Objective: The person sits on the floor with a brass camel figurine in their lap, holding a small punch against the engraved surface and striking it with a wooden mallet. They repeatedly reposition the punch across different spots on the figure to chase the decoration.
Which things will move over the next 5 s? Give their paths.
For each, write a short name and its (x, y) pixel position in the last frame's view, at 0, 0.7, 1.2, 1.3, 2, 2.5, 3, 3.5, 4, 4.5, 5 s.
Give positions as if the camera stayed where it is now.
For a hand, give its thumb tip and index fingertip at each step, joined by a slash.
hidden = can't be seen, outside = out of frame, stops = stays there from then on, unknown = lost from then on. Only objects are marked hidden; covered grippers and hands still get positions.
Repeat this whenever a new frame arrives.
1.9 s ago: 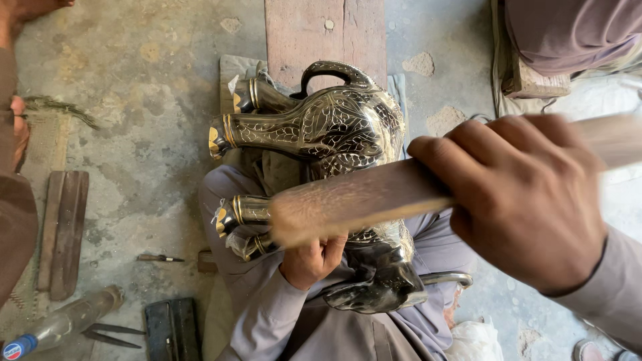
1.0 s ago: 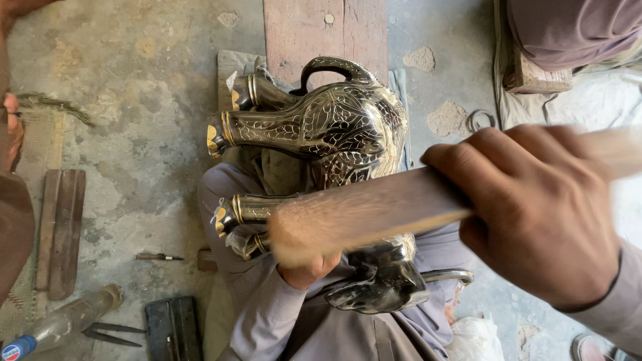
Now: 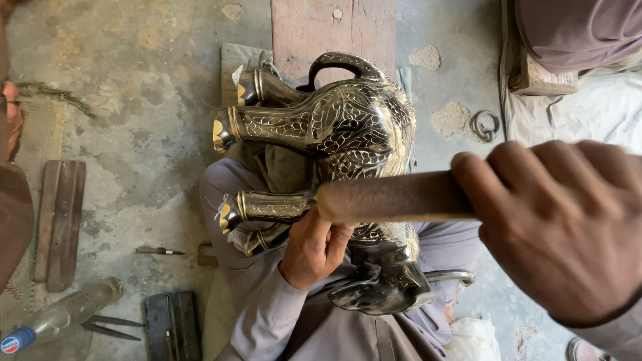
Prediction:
wooden mallet stick: (461, 196) (456, 186) (453, 183) (448, 180) (458, 199) (484, 230) (471, 181) (425, 174) (390, 185) (392, 199) (385, 217)
small metal punch: hidden hidden hidden hidden (307, 214) (254, 231) (346, 199) (351, 196) hidden hidden hidden
left hand: (348, 223)/(346, 206) (352, 219)/(343, 207) (349, 220)/(342, 205) (346, 223)/(342, 210) (325, 216)/(323, 205) (263, 231)/(253, 216) (363, 209)/(357, 198) (358, 208)/(355, 189) (357, 207)/(352, 193) (341, 203)/(332, 195) (333, 208)/(332, 206)
right hand: (490, 189)/(473, 164) (469, 180)/(459, 149) (477, 174)/(463, 144) (479, 184)/(458, 145) (473, 204)/(472, 183) (462, 246)/(470, 248) (441, 235)/(458, 220) (443, 237)/(480, 193) (458, 221)/(463, 180) (466, 241)/(464, 196) (459, 238)/(448, 196)

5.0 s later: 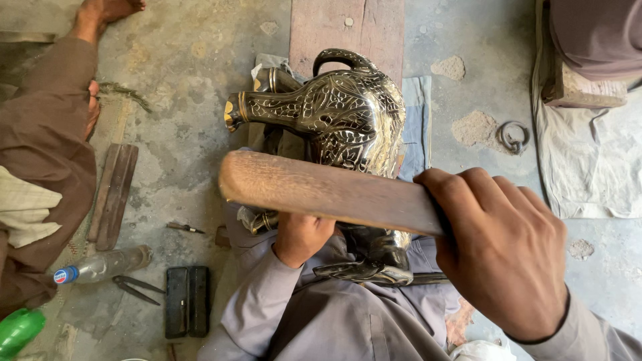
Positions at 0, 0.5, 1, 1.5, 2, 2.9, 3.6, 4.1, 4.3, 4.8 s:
wooden mallet stick: (371, 199) (370, 170) (390, 193) (381, 198) (364, 186) (352, 164) (368, 166) (379, 174) (379, 173) (372, 155)
left hand: (336, 199)/(336, 197) (335, 190)/(329, 181) (341, 200)/(334, 196) (332, 207)/(332, 193) (328, 190)/(321, 189) (346, 196)/(342, 186) (347, 195)/(343, 183) stops
right hand: (445, 226)/(430, 179) (437, 210)/(440, 160) (436, 201)/(427, 169) (421, 198)/(410, 167) (432, 208)/(423, 167) (428, 187)/(420, 148) (430, 187)/(429, 145) (433, 187)/(425, 154) (433, 186)/(424, 153) (442, 190)/(436, 146)

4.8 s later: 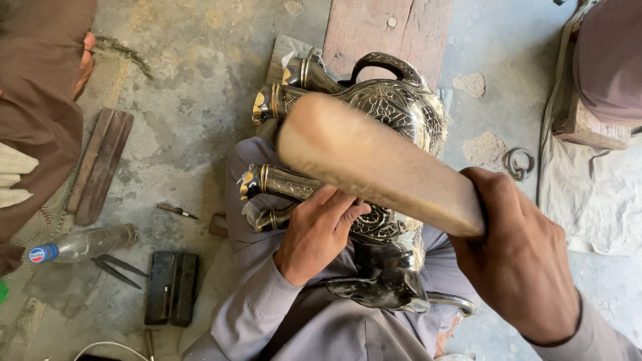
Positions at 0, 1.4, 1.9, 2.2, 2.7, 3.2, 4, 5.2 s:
wooden mallet stick: (396, 172) (371, 153) (370, 150) (393, 186) (403, 185) (417, 184) (391, 176) (419, 111)
small metal punch: hidden (350, 199) (345, 196) hidden hidden hidden hidden (350, 184)
left hand: (366, 208)/(360, 194) (356, 205)/(349, 197) (353, 206)/(345, 196) (349, 208)/(348, 198) (355, 210)/(355, 196) (357, 209)/(357, 193) (347, 197)/(346, 187) (354, 200)/(352, 177)
right hand: (463, 221)/(467, 177) (430, 183)/(437, 163) (428, 190)/(427, 165) (433, 194)/(427, 163) (442, 197)/(431, 160) (447, 186)/(440, 169) (451, 212)/(459, 173) (421, 181)/(428, 148)

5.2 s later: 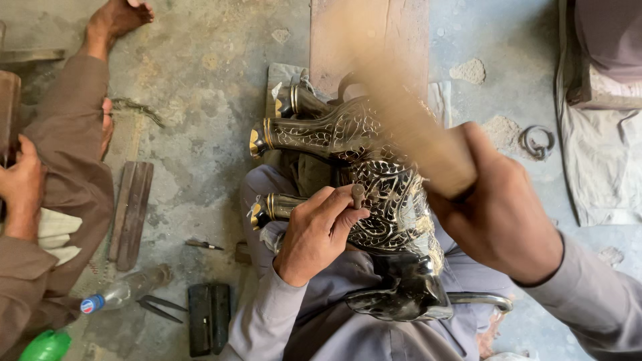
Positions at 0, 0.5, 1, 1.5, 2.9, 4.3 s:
wooden mallet stick: (411, 115) (401, 121) (369, 156) (419, 193) (448, 232) (562, 212)
small metal punch: (358, 196) (350, 198) (349, 199) hidden hidden (309, 196)
left hand: (365, 211)/(359, 189) (358, 212)/(354, 195) (355, 211)/(351, 197) (354, 212)/(350, 202) (340, 228)/(341, 214) (329, 200)/(311, 178)
right hand: (426, 184)/(427, 150) (432, 196)/(435, 165) (435, 197)/(429, 170) (447, 202)/(445, 174) (471, 232)/(468, 209) (521, 220)/(523, 219)

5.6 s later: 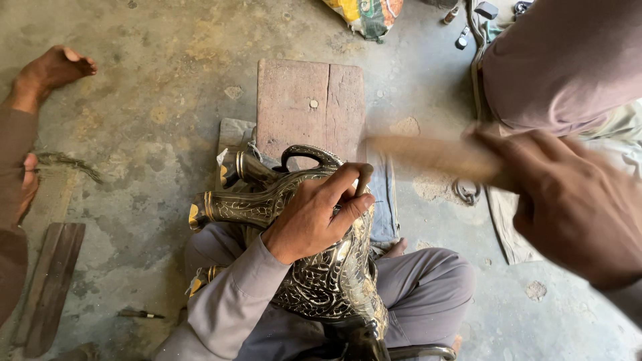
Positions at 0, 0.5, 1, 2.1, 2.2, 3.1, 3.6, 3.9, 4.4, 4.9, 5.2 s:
wooden mallet stick: (476, 162) (510, 117) (479, 175) (580, 138) (478, 208) (507, 187) (539, 173) (573, 167) (541, 195) (500, 227) (478, 233)
small metal punch: (362, 182) (364, 186) (365, 196) (370, 203) (370, 204) (375, 207) (376, 209) (376, 213) (375, 213) (378, 220) (371, 228)
left hand: (374, 199)/(364, 177) (373, 202)/(370, 179) (376, 210)/(367, 193) (373, 221)/(374, 194) (373, 221)/(379, 197) (379, 223)/(384, 200) (377, 227)/(383, 197) (377, 228)/(381, 200) (377, 230)/(382, 202) (376, 237)/(387, 206) (381, 246)/(392, 223)
right hand: (515, 175)/(500, 124) (514, 187)/(517, 122) (524, 184)/(513, 148) (539, 221)/(503, 179) (535, 220)/(502, 182) (520, 211)/(517, 172) (516, 210)/(516, 166) (525, 214)/(533, 170) (545, 230)/(530, 187) (546, 256)/(530, 205) (535, 261)/(533, 212)

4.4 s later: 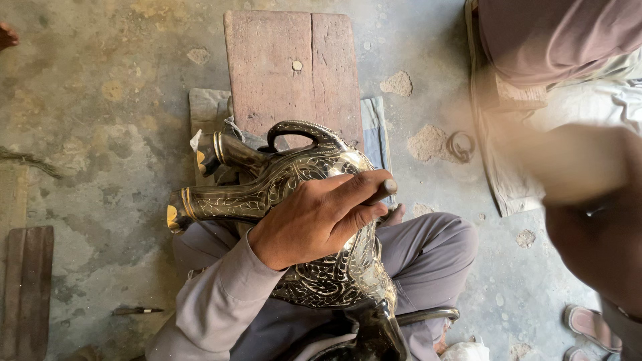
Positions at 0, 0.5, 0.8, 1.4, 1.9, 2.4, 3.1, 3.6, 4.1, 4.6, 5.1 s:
wooden mallet stick: (557, 155) (512, 192) (488, 200) (440, 241) (489, 171) (428, 180) (467, 178) (488, 188) (430, 204) (443, 209) (476, 141)
small metal punch: (381, 192) (384, 199) (378, 207) (299, 185) (371, 178) (369, 183) (378, 188) (376, 192) (377, 199) (301, 149) (326, 157)
left hand: (385, 210)/(389, 178) (384, 217)/(394, 182) (390, 226)/(399, 199) (329, 208)/(310, 172) (366, 194)/(379, 159) (354, 193)/(384, 167) (352, 200)/(387, 179) (346, 202)/(377, 183) (339, 201)/(384, 192) (322, 180)/(307, 148) (349, 172)/(332, 152)
right hand: (559, 192)/(546, 148) (559, 218)/(546, 168) (549, 225)/(550, 175) (424, 257)/(436, 238) (442, 236)/(461, 212) (440, 219)/(482, 213) (439, 239)/(477, 221) (432, 242)/(475, 235) (428, 254)/(462, 240) (429, 255)/(452, 217) (507, 190)/(520, 141)

